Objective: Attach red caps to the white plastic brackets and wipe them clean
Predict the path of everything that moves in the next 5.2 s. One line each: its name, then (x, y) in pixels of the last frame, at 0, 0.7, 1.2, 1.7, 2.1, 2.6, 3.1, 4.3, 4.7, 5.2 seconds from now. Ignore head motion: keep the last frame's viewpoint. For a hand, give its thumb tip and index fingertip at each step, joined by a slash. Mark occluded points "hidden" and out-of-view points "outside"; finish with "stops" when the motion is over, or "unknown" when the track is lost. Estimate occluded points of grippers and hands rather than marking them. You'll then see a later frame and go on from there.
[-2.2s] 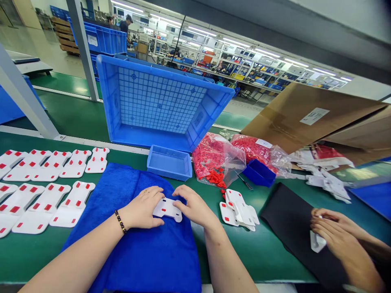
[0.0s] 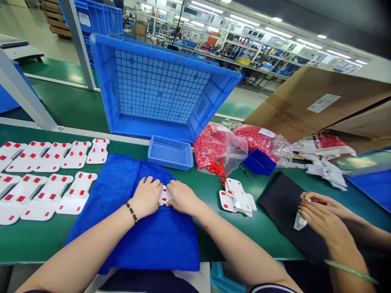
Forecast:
white plastic bracket: (164, 195) (166, 194) (168, 195) (167, 196) (169, 194) (163, 184) (159, 186) stops
small red cap: hidden hidden hidden hidden hidden (201, 165) (192, 156) (186, 150) (185, 150) (185, 153)
left hand: (159, 202)/(164, 188) (159, 204)/(164, 187) (160, 204)/(165, 186) (158, 207)/(163, 183) (157, 201)/(165, 186) (155, 176)/(154, 183) (153, 176)/(151, 180) stops
right hand: (168, 204)/(169, 193) (164, 199)/(167, 191) (164, 196)/(168, 191) (194, 171)/(190, 173) (205, 167)/(203, 165) (204, 166)/(202, 166) (194, 158)/(190, 156) (188, 150)/(186, 151) (186, 151)/(186, 151) (186, 157)/(186, 155)

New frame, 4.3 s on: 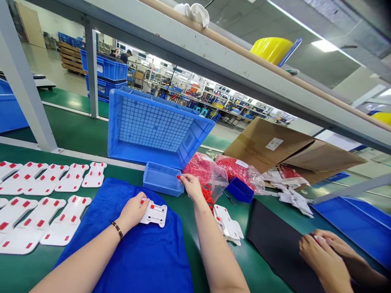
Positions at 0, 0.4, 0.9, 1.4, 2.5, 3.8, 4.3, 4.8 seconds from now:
small red cap: (179, 177) (179, 176) (178, 179) (169, 202) (166, 217) hidden hidden hidden
left hand: (147, 199)/(147, 202) (147, 200)/(147, 203) (147, 201)/(149, 202) (147, 200)/(150, 204) (151, 202)/(151, 203) (153, 220)/(156, 204) stops
right hand: (181, 176)/(179, 178) (180, 177)/(179, 177) (180, 183)/(179, 181) (172, 203)/(169, 203) (166, 217)/(166, 213) (169, 223)/(165, 206) stops

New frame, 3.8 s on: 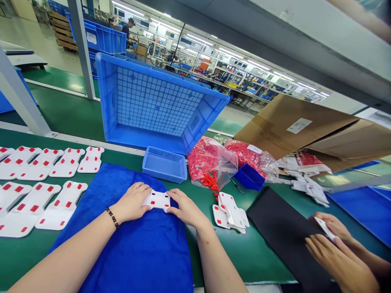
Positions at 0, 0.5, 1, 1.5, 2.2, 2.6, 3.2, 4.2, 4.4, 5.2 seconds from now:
white plastic bracket: (157, 200) (157, 200) (157, 201) (156, 198) (154, 191) (153, 192) (156, 191) (150, 205) stops
small red cap: hidden hidden hidden hidden hidden hidden (193, 179) (172, 169) (174, 166) (158, 197)
left hand: (150, 207)/(154, 191) (149, 208)/(155, 192) (150, 208)/(155, 193) (146, 206)/(152, 188) (145, 183)/(147, 182) (147, 193)/(151, 180) (149, 188)/(151, 190) (144, 190)/(144, 192) (144, 190)/(145, 192) (147, 191)/(148, 193)
right hand: (168, 211)/(164, 193) (167, 212)/(164, 196) (167, 211)/(164, 196) (197, 186)/(193, 185) (208, 183)/(205, 179) (209, 179)/(207, 177) (197, 180)/(194, 179) (174, 169)/(172, 169) (176, 166)/(175, 167) (161, 196)/(159, 199)

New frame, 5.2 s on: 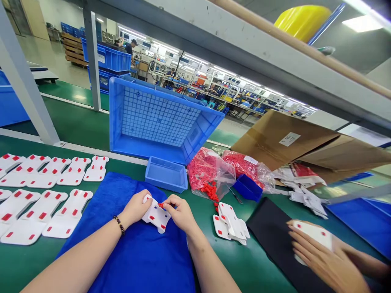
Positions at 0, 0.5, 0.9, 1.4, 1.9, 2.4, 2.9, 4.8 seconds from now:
white plastic bracket: (156, 214) (162, 205) (160, 213) (161, 216) (156, 188) (158, 189) (159, 189) (164, 205)
small red cap: (161, 205) (181, 189) (179, 188) (182, 185) (174, 188) (170, 190) (165, 192) hidden
left hand: (151, 199)/(152, 201) (149, 211)/(157, 210) (151, 210)/(155, 198) (159, 207)/(153, 211) (156, 197)/(157, 194) (155, 196)/(158, 194) (159, 196)/(161, 195) unknown
right hand: (165, 204)/(162, 207) (197, 195)/(191, 198) (183, 189)/(179, 190) (187, 186)/(183, 187) (179, 190)/(175, 191) (175, 191)/(172, 193) (170, 193)/(167, 196) (162, 218)/(167, 203)

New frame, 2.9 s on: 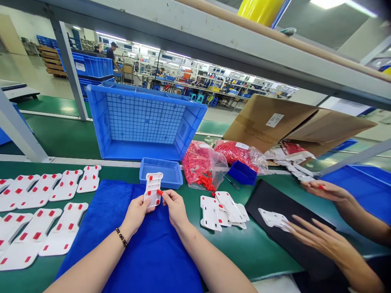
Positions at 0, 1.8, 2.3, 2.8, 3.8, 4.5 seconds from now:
white plastic bracket: (153, 190) (161, 205) (161, 212) (160, 220) (163, 225) (163, 225)
right hand: (164, 193)/(162, 196) (160, 219)/(164, 203) (165, 215)/(164, 204) (163, 214)/(167, 211) (163, 217)/(165, 218) (163, 218)/(165, 217)

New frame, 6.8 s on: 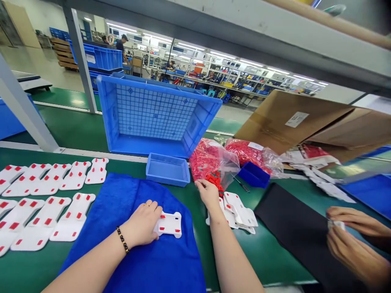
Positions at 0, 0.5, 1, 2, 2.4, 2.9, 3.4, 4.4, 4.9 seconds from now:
white plastic bracket: (168, 224) (167, 224) (169, 214) (161, 192) (162, 192) (165, 194) (154, 184) (159, 189) (156, 188)
small red cap: (196, 182) (188, 175) (176, 176) (175, 184) (177, 185) (176, 199) (170, 267) (175, 190) (174, 200)
left hand: (157, 240)/(162, 215) (156, 237)/(161, 214) (153, 216)/(158, 216) (159, 197)/(161, 196) (159, 198)/(162, 198) (162, 204)/(165, 208) (152, 192)/(153, 190) (156, 196)/(159, 195) (155, 193)/(156, 191)
right hand: (198, 182)/(195, 182) (191, 176)/(188, 174) (177, 173)/(176, 174) (179, 184)/(177, 187) (180, 185)/(179, 188) (179, 185)/(178, 190) (173, 200)/(171, 202) (179, 187)/(178, 187) (174, 197)/(170, 196)

